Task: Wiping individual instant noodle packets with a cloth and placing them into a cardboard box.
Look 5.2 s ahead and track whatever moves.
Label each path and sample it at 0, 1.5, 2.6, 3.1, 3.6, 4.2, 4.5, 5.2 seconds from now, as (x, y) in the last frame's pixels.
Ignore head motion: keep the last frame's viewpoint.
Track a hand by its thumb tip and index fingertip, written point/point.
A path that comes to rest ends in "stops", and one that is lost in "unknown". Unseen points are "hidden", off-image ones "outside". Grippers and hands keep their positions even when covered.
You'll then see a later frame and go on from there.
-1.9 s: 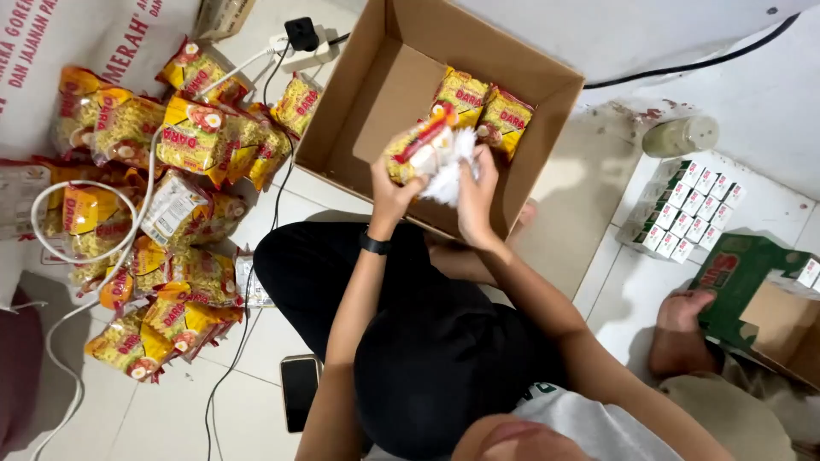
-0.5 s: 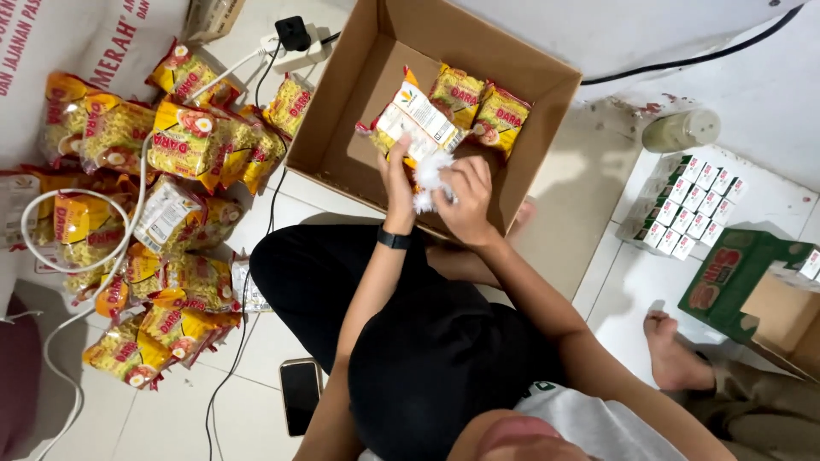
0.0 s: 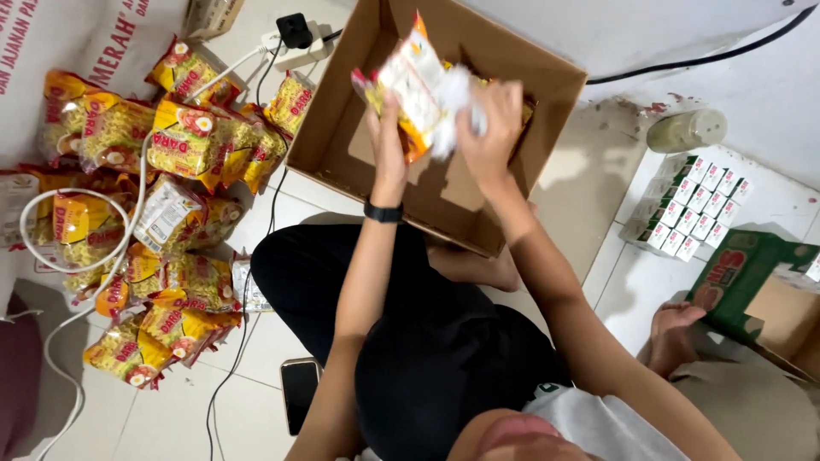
yellow instant noodle packet: (410, 85) (393, 49) (410, 63) (404, 62) (416, 64) (411, 64) (416, 56) (417, 47)
fluffy white cloth: (456, 108) (419, 58) (439, 45) (424, 69) (453, 52) (431, 64) (460, 52) (403, 78)
left hand: (388, 97)/(388, 80) (350, 39)/(388, 55) (404, 72)/(414, 35) (406, 84)/(406, 35) (418, 103)/(411, 37) (411, 96)/(409, 41) (400, 87)/(410, 30) (375, 50)/(413, 39)
right hand: (474, 104)/(469, 96) (437, 55)/(430, 46) (446, 53)/(428, 36) (434, 64)/(417, 52) (455, 42)/(457, 31) (438, 63)/(430, 47) (467, 36)/(468, 13) (412, 79)/(417, 72)

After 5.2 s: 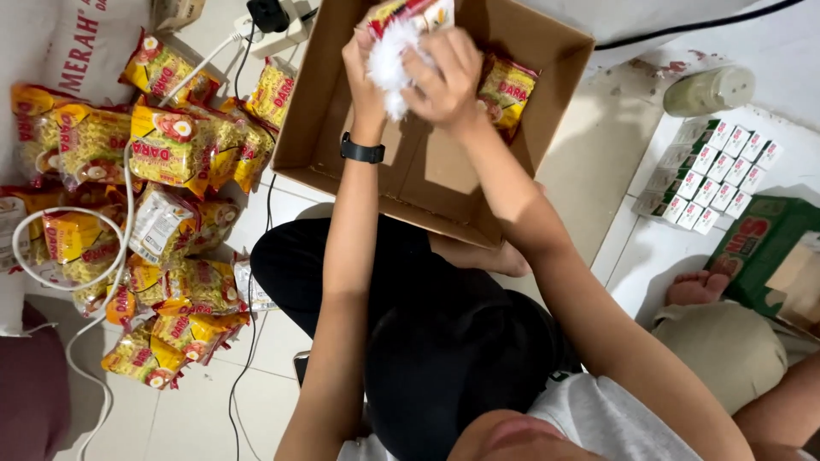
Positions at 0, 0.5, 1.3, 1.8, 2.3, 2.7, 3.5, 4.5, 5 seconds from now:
yellow instant noodle packet: (407, 28) (399, 44) (390, 30) (369, 21) (366, 25) (365, 35) (377, 29) (419, 32) (407, 30)
fluffy white cloth: (395, 64) (423, 38) (412, 44) (378, 56) (395, 41) (407, 40) (424, 34) (456, 40) (431, 55)
left hand: (361, 37)/(403, 18) (363, 26)/(384, 50) (350, 24)/outside (333, 20)/(378, 27) (324, 23)/outside (312, 34)/(327, 9) (327, 31)/outside (388, 50)/outside (376, 45)/outside
right hand: (404, 64)/(410, 56) (440, 28)/(439, 25) (422, 35)/(432, 27) (376, 47)/(377, 46) (407, 40)/(405, 28) (413, 30)/(422, 27) (426, 8)/outside outside/(442, 2) (428, 13)/outside

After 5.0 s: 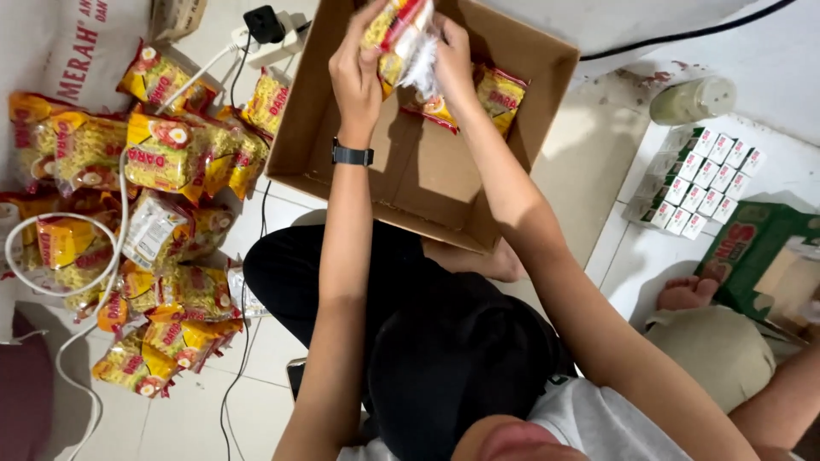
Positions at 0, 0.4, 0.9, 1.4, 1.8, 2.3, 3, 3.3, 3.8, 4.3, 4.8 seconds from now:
yellow instant noodle packet: (398, 42) (402, 38) (395, 47) (404, 46) (387, 47) (390, 58) (380, 69) (387, 72) (386, 71) (397, 64) (405, 97)
fluffy white cloth: (424, 67) (426, 62) (436, 48) (456, 34) (426, 46) (383, 90) (391, 58) (402, 46) (393, 56) (379, 106) (414, 67)
left hand: (369, 56)/(381, 7) (374, 58)/(381, 27) (388, 28)/(393, 23) (370, 29)/(373, 52) (364, 32)/(392, 28) (360, 12)/(398, 12) (383, 27)/(399, 48) (386, 32)/(405, 47) (382, 32)/(399, 60) (384, 30)/(398, 63) (407, 61)/(418, 66)
right hand: (421, 27)/(417, 12) (423, 22)/(412, 20) (430, 18)/(422, 11) (451, 13)/(440, 12) (420, 29)/(421, 11) (384, 81)/(381, 77) (399, 56)/(397, 42) (412, 39)/(407, 31) (389, 53)/(403, 52) (380, 105)/(380, 95) (422, 49)/(416, 45)

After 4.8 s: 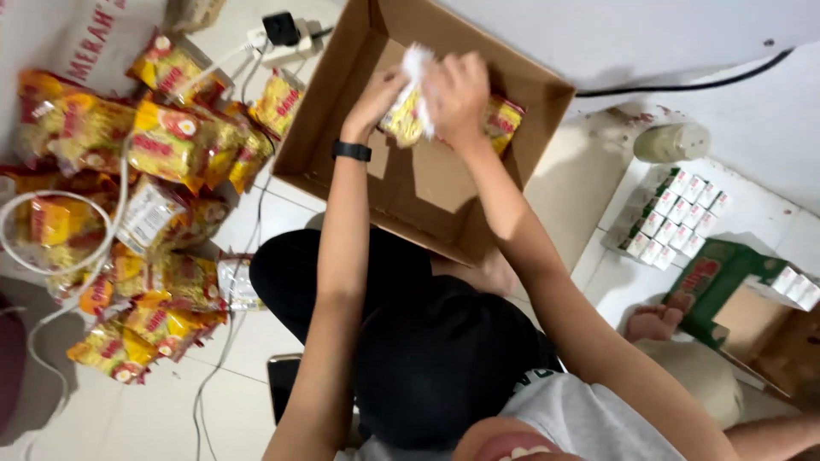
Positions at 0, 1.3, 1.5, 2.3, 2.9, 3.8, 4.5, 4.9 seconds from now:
yellow instant noodle packet: (407, 105) (427, 221) (438, 250) (475, 242) (463, 210) (435, 181) (425, 169) (407, 196)
fluffy white cloth: (420, 79) (419, 267) (467, 242) (525, 235) (493, 209) (450, 236) (448, 215) (425, 237)
left hand: (413, 71)/(422, 77) (404, 188)/(401, 179) (409, 207)/(392, 187) (455, 177)/(466, 170) (443, 152)/(476, 145) (433, 180)/(426, 123) (436, 225)/(405, 91) (421, 263)/(385, 127)
right hand: (429, 64)/(424, 60) (459, 269)/(450, 262) (461, 234)/(458, 207) (523, 242)/(533, 208) (496, 198)/(501, 181) (464, 231)/(478, 224) (454, 207)/(451, 191) (424, 232)/(424, 213)

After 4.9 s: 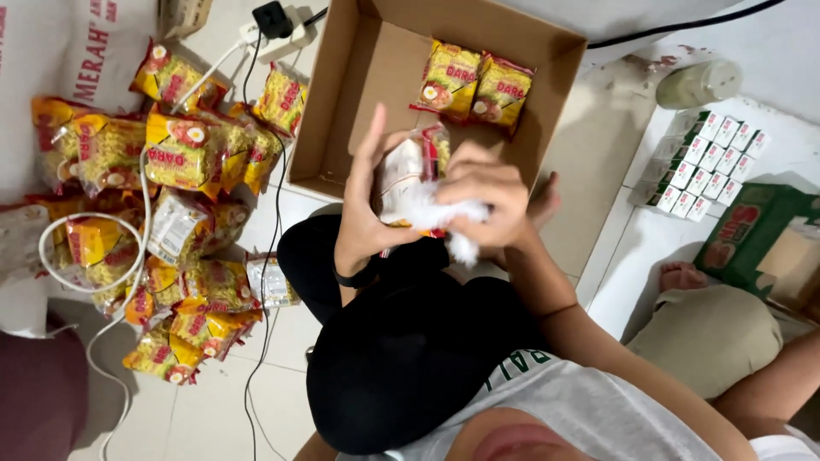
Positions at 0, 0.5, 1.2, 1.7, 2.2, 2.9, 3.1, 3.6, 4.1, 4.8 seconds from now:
yellow instant noodle packet: (414, 177) (412, 200) (406, 182) (408, 180) (409, 163) (431, 187) (417, 175) (411, 167) (376, 166) (373, 166)
fluffy white cloth: (438, 215) (450, 177) (442, 221) (449, 200) (437, 222) (443, 156) (439, 219) (446, 193) (418, 174) (409, 159)
left hand: (438, 241)/(383, 110) (436, 245)/(394, 122) (436, 233)/(387, 119) (434, 224)/(386, 116) (448, 212)/(391, 107) (449, 225)/(413, 120) (446, 211)/(398, 112) (437, 214)/(361, 105) (361, 171)/(353, 106) (333, 136)/(342, 103)
right hand: (436, 210)/(434, 192) (449, 184)/(445, 164) (438, 221)/(432, 201) (439, 194)/(438, 178) (438, 223)/(429, 208) (431, 158)/(438, 150) (434, 216)/(431, 199) (457, 196)/(452, 180) (420, 182)/(430, 169) (410, 173)/(420, 165)

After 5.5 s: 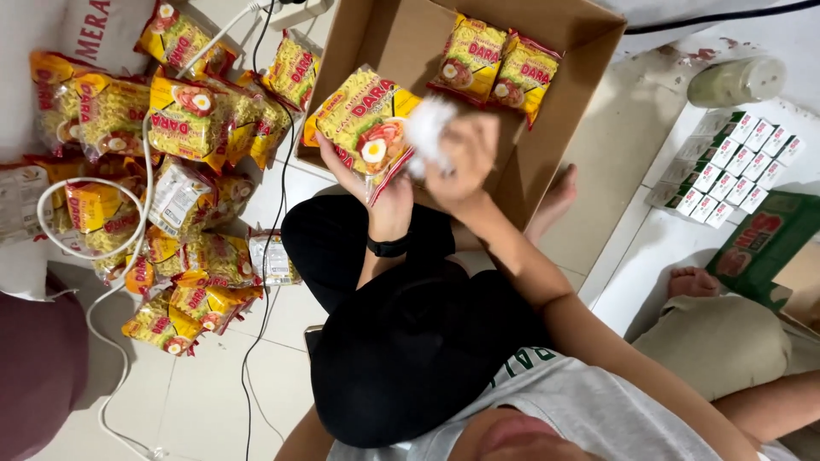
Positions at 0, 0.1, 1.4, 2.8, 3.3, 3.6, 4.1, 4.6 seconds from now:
yellow instant noodle packet: (364, 128) (372, 127) (396, 116) (405, 124) (400, 127) (392, 126) (390, 132) (389, 136)
fluffy white cloth: (429, 132) (423, 147) (426, 169) (489, 124) (486, 124) (446, 159) (450, 153) (466, 132)
left hand: (318, 133)/(339, 110) (319, 139)/(337, 118) (357, 135)/(370, 111) (350, 135)/(365, 108) (342, 148)/(356, 122) (344, 147)/(361, 121) (331, 149)/(353, 120) (332, 143)/(355, 116)
right hand: (421, 163)/(432, 154) (416, 173)/(425, 163) (432, 181)/(446, 176) (479, 140)/(493, 144) (481, 130)/(498, 137) (441, 176)/(456, 169) (445, 167)/(459, 166) (458, 147)/(475, 151)

